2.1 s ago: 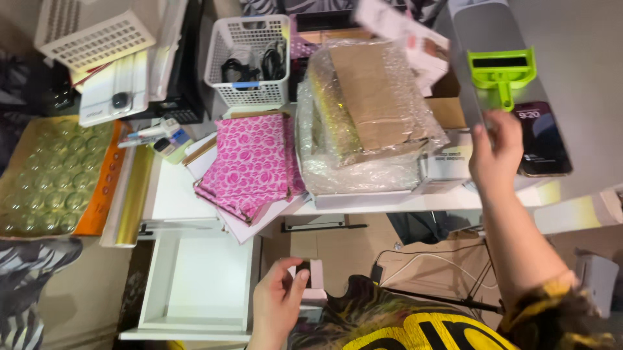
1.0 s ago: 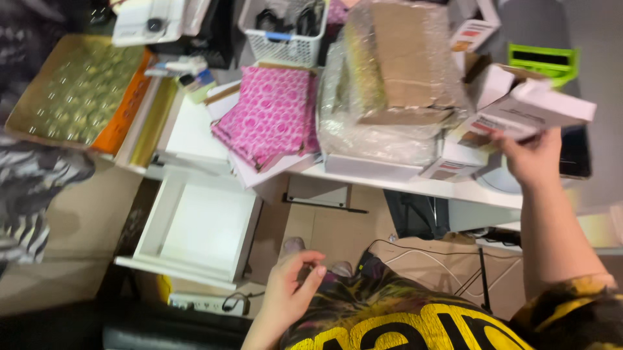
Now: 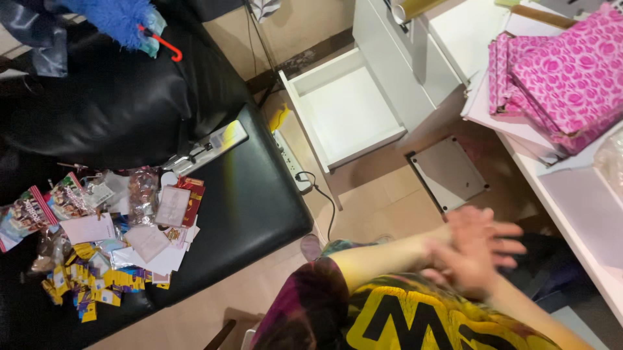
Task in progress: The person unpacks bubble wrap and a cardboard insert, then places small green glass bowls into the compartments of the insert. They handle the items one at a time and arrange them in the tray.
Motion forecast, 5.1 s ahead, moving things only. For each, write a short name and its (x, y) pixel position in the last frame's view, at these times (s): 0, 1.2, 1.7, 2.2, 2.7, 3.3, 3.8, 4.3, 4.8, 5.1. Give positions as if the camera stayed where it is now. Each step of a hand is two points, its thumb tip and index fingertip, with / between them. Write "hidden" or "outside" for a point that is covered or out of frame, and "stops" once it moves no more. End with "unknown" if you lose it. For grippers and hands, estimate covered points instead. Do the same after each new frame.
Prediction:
bubble-wrapped cardboard box with divider insert: outside outside outside outside (534, 64) (260, 82) (290, 81) (309, 60) (325, 43) (314, 50)
left hand: (476, 223)/(502, 212) (292, 222)/(318, 216) (346, 179)/(351, 177) (400, 163)/(399, 161) (412, 124)/(425, 123) (269, 105)/(249, 116) (302, 97)/(278, 118) (320, 81)/(293, 98) (334, 59)/(305, 77) (323, 69)/(294, 92)
right hand: (430, 277)/(437, 249) (315, 198)/(279, 214) outside outside (519, 149)/(503, 135) (374, 82)/(380, 57) (418, 55)/(446, 25) (426, 49)/(448, 19) stops

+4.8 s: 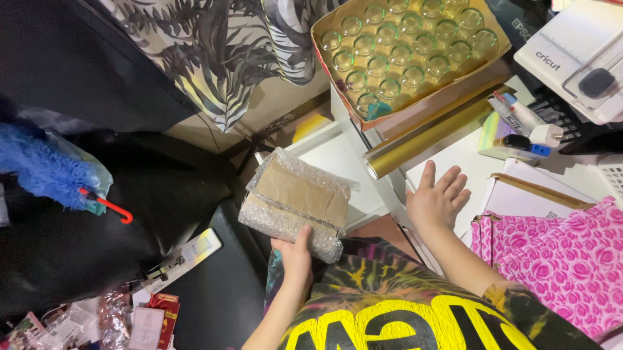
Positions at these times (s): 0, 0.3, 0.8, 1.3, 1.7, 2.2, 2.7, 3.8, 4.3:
bubble-wrapped cardboard box with divider insert: (297, 202) (285, 215) (259, 228) (200, 182) (186, 169) (201, 237) (154, 285) (198, 241) (213, 221)
left hand: (307, 233)/(277, 235) (295, 247)/(266, 254) (271, 257)/(250, 264) (218, 219)/(194, 228) (206, 212)/(163, 216) (217, 270)/(198, 268) (181, 309)/(165, 317) (213, 275)/(192, 276) (222, 255)/(205, 252)
right hand: (412, 198)/(434, 169) (412, 199)/(435, 170) (402, 199)/(435, 171) (393, 204)/(432, 167) (405, 213)/(431, 172) (418, 230)/(442, 191) (421, 230)/(443, 193) (426, 224)/(448, 190) (429, 224)/(445, 191)

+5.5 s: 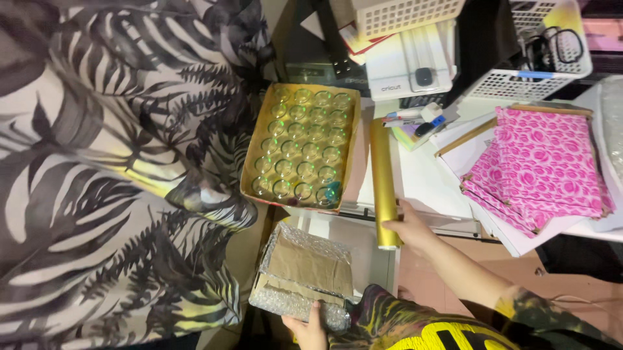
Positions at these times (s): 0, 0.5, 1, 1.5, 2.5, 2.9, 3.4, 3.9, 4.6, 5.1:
bubble-wrapped cardboard box with divider insert: (305, 275) (317, 265) (332, 287) (399, 261) (349, 274) (350, 271) (352, 273) (370, 252) (394, 244) (394, 242)
gold foil roll: (385, 183) (490, 151) (532, 52) (500, 62) (501, 54) stops
pastel pen holder with pens and plugs: (419, 126) (419, 126) (419, 126) (419, 126) (413, 124) (413, 126) (411, 130) (513, 147) outside outside
left hand: (316, 309)/(286, 314) (331, 300)/(293, 303) (360, 323)/(326, 331) (401, 298)/(365, 279) (371, 325)/(337, 315) (366, 322)/(331, 311) (370, 322)/(331, 311) (379, 299)/(344, 285) (407, 282)/(368, 272) (409, 279)/(380, 275)
right hand: (385, 230)/(396, 203) (531, 231)/(534, 189) (552, 79)/(559, 64) (525, 57)/(517, 59) (415, 154)/(422, 140) (423, 149)/(429, 143) (423, 151)/(427, 150) (555, 158)/(561, 155) outside outside

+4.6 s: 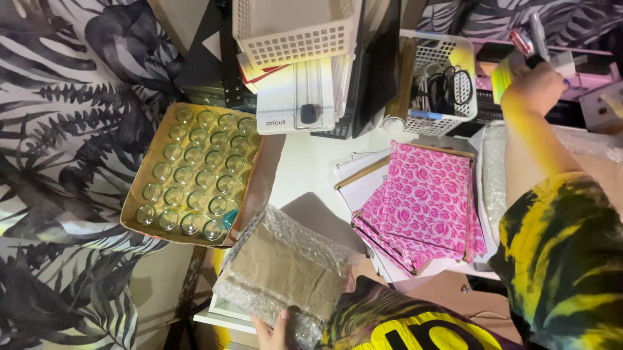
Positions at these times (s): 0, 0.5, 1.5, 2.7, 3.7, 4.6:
bubble-wrapped cardboard box with divider insert: (284, 274) (280, 274) (276, 280) (286, 251) (271, 266) (302, 218)
pastel pen holder with pens and plugs: (526, 70) (512, 87) (499, 89) (463, 133) stops
left hand: (285, 318)/(255, 303) (283, 316)/(262, 308) (278, 323)/(251, 330) (295, 288)/(276, 282) (257, 326)/(233, 300) (297, 276)/(273, 246)
right hand: (515, 49)/(533, 82) (510, 111)/(514, 104) (492, 114)/(497, 105) (332, 243)/(327, 223) (353, 212)/(346, 188) (387, 244)/(379, 212)

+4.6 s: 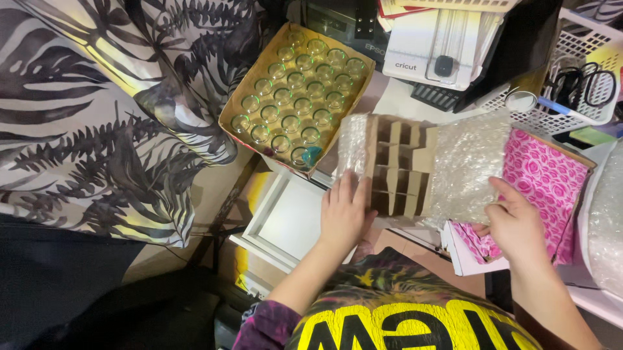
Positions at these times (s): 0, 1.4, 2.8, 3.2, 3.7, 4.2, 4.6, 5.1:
bubble-wrapped cardboard box with divider insert: (404, 167) (401, 153) (382, 156) (380, 160) (372, 161) (366, 173) stops
small green glass bowl: (311, 136) (311, 136) (311, 136) (311, 136) (311, 136) (309, 140) (318, 125) (360, 150)
left hand: (374, 222)/(366, 185) (314, 171)/(320, 157) (379, 264)/(378, 229) (353, 262)/(344, 236) (341, 246)/(330, 219) (316, 260)/(311, 236) (305, 258)/(300, 237) (324, 245)/(314, 220)
right hand: (495, 215)/(491, 184) (466, 197)/(482, 173) (386, 202)/(382, 178) (393, 199)/(390, 180) (381, 184)/(377, 168) (314, 156)/(302, 132) (313, 146)/(310, 117) (348, 170)/(360, 143)

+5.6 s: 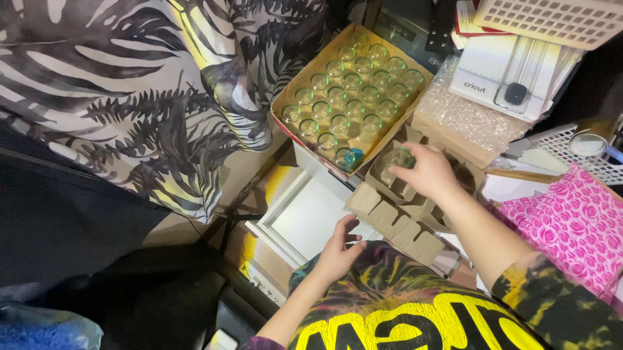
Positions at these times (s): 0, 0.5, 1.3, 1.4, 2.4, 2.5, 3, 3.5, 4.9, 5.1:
small green glass bowl: (400, 160) (382, 175) (381, 173) (381, 173) (381, 173) (381, 173) (381, 173) (381, 173) (381, 173) hidden
small green glass bowl: (345, 157) (345, 157) (345, 157) (345, 157) (345, 157) (342, 156) (445, 148) (410, 179) (394, 192) (394, 192)
left hand: (365, 249)/(354, 220) (372, 242)/(342, 207) (373, 230)/(347, 206) (370, 235)/(348, 207) (372, 234)/(347, 203) (371, 235)/(351, 204) (371, 232)/(353, 204) (373, 230)/(352, 203) (366, 232)/(346, 206) (366, 233)/(347, 207)
right hand: (390, 174)/(404, 153) (385, 174)/(387, 165) (403, 212)/(405, 196) (407, 211)/(410, 190) (341, 167)/(347, 150) (336, 170)/(341, 148) (446, 175)/(441, 138) (408, 195)/(420, 186) (375, 175)/(376, 163) (340, 162)/(330, 149)

